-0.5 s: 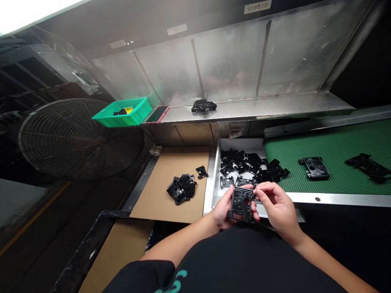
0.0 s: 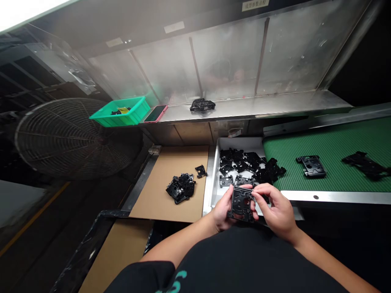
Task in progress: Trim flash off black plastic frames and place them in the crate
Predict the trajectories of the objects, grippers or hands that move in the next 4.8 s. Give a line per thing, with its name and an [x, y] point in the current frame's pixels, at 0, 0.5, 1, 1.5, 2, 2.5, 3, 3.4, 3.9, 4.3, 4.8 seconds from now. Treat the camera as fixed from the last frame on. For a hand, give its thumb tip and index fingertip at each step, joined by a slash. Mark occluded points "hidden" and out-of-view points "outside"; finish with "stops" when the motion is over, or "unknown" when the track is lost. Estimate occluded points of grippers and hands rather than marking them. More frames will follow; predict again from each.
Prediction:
small metal trimming blade: [252, 193] [248, 198] [252, 191] [267, 189] [276, 195] [280, 199] [261, 189] [259, 188] [259, 189] [253, 191] [258, 189]
black plastic frame: [241, 203] [240, 204] [240, 202] [190, 182] stops
black plastic frame: hidden hidden hidden [260, 194] [260, 192] [258, 193] [254, 196] [249, 199] [249, 200] [246, 203] [245, 202]
left hand: [232, 184]/[252, 185] [231, 184]/[249, 187] [231, 182]/[251, 186] [201, 171]/[199, 171] [260, 199]/[263, 190] [258, 202]/[258, 187] unknown
right hand: [256, 196]/[255, 197] [253, 197]/[250, 199] [259, 188]/[258, 190] [274, 184]/[273, 185] [287, 194]/[287, 194] [290, 197]/[290, 197] [267, 185]/[267, 185] [265, 185]/[265, 186] [264, 187]/[262, 188] [258, 195]/[256, 195] [265, 193]/[264, 192]

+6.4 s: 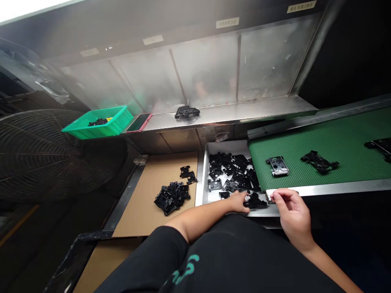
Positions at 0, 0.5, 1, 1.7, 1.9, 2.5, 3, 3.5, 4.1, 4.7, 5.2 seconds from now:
small metal trimming blade: [269, 198] [255, 191] [246, 189] [245, 191] [245, 191] [240, 196] [245, 190] [259, 190] [257, 197] [249, 193] [231, 203]
black plastic frame: [254, 201] [236, 199] [231, 203] [233, 204] [232, 206] [231, 208] [230, 205] [186, 177] stops
black plastic frame: [225, 195] [225, 195] [225, 195] [225, 195] [225, 195] [225, 195] [225, 195] [225, 195] [226, 199] [229, 199] [231, 202]
left hand: [249, 213]/[250, 198] [231, 186]/[245, 187] [227, 187]/[242, 187] [228, 188]/[244, 189] [228, 188]/[243, 189] [228, 191]/[239, 190] [224, 189]/[240, 191] [192, 181]/[185, 171] [228, 207]/[235, 204] [219, 181]/[237, 185] [223, 182]/[241, 185]
right hand: [274, 195]/[274, 194] [261, 188]/[261, 189] [250, 188]/[250, 189] [249, 189]/[248, 190] [249, 189]/[248, 191] [244, 197]/[243, 201] [252, 187]/[252, 188] [265, 184]/[264, 184] [263, 191]/[263, 192] [254, 191]/[253, 192] [235, 201]/[235, 204]

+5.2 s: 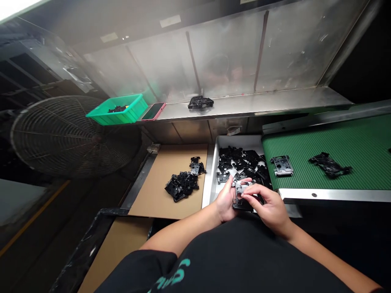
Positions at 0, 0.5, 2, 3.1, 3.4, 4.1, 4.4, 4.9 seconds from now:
small metal trimming blade: [241, 196] [256, 190] [270, 192] [251, 187] [249, 189] [251, 189] [256, 189] [265, 189]
black plastic frame: [243, 195] [224, 183] [197, 167] [197, 167] [197, 167] [197, 167] [197, 167] hidden
black plastic frame: [265, 196] [265, 196] [245, 188] [241, 197] [240, 198] [237, 201] [223, 190] [195, 166]
left hand: [234, 175]/[253, 179] [222, 170]/[226, 169] [239, 174]/[251, 180] [234, 178]/[252, 184] [235, 179]/[251, 184] [231, 180]/[250, 186] [218, 173]/[229, 176] [210, 172]/[207, 162]
right hand: [246, 195]/[245, 197] [262, 188]/[261, 188] [277, 187]/[276, 187] [255, 184]/[255, 187] [252, 190]/[251, 192] [260, 186]/[259, 185] [263, 184]/[262, 184] [271, 185]/[271, 185]

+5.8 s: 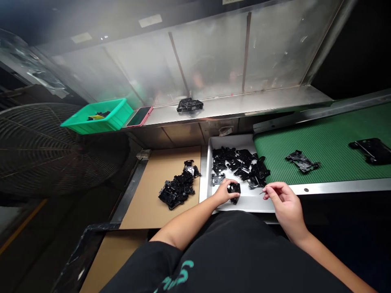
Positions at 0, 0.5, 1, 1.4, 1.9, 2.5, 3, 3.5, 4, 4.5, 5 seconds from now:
small metal trimming blade: [261, 192] [252, 191] [247, 191] [246, 191] [242, 196] [246, 191] [254, 190] [260, 190] [258, 190] [253, 189] [253, 190]
black plastic frame: [234, 191] [229, 191] [236, 204] [237, 205] [235, 208] [232, 210] [191, 172] stops
black plastic frame: hidden hidden hidden hidden hidden hidden [236, 189] [237, 187] [241, 188] [245, 200] [246, 201]
left hand: [240, 196]/[238, 184] [223, 177]/[236, 180] [229, 182]/[246, 185] [229, 182]/[247, 187] [229, 185]/[247, 191] [224, 186]/[245, 191] [197, 174]/[190, 165] [244, 186]/[242, 180] [245, 187]/[244, 182] [236, 183]/[250, 184] [235, 184]/[250, 184]
right hand: [267, 187]/[266, 188] [257, 186]/[257, 186] [252, 190]/[251, 191] [251, 191]/[249, 193] [247, 198]/[245, 200] [253, 189]/[253, 190] [260, 186]/[259, 187] [266, 189]/[267, 189] [263, 191]/[260, 189] [258, 188]/[257, 189] [259, 189]/[258, 192]

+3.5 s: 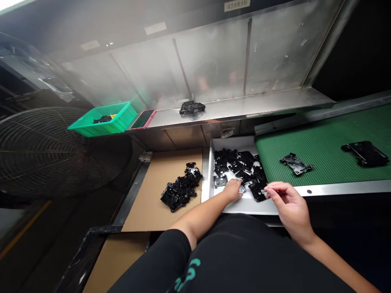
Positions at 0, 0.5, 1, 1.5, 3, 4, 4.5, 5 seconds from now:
small metal trimming blade: [263, 191] [261, 191] [256, 190] [256, 191] [254, 190] [271, 193] [275, 193] [260, 190]
black plastic frame: [239, 188] [243, 189] [248, 200] [248, 202] [239, 204] [191, 177] stops
black plastic frame: [258, 191] [258, 191] [258, 191] [258, 191] [258, 191] [258, 193] [255, 193] [246, 199]
left hand: [246, 188]/[244, 182] [247, 188]/[246, 184] [239, 184]/[252, 185] [238, 185]/[253, 186] [232, 188]/[248, 188] [254, 195]/[264, 195] [256, 202]/[262, 190] [237, 181]/[253, 186]
right hand: [269, 190]/[269, 191] [266, 192]/[263, 190] [261, 189]/[259, 190] [261, 190]/[261, 193] [264, 187]/[263, 187] [278, 188]/[277, 188] [283, 191]/[282, 193] [267, 188]/[267, 187]

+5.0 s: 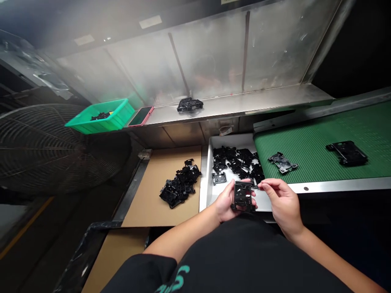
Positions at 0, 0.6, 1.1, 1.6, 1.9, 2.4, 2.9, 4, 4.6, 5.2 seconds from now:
small metal trimming blade: [256, 187] [251, 188] [249, 190] [245, 194] [250, 187] [254, 187] [256, 187] [250, 189] [249, 193] [247, 192]
black plastic frame: [243, 196] [244, 202] [242, 203] [240, 203] [239, 203] [211, 183] [181, 175] stops
black plastic frame: [219, 177] [219, 177] [219, 177] [219, 177] [219, 177] [219, 177] [219, 177] hidden [240, 202] [239, 202]
left hand: [234, 178]/[250, 183] [232, 183]/[254, 196] unknown
right hand: [263, 185]/[263, 184] [255, 187]/[255, 188] [253, 188]/[252, 191] [249, 195]/[249, 197] [256, 188]/[256, 190] [262, 183]/[262, 183] [263, 182]/[263, 182] [256, 186]/[256, 186] [254, 191]/[255, 192] [251, 192]/[253, 194]

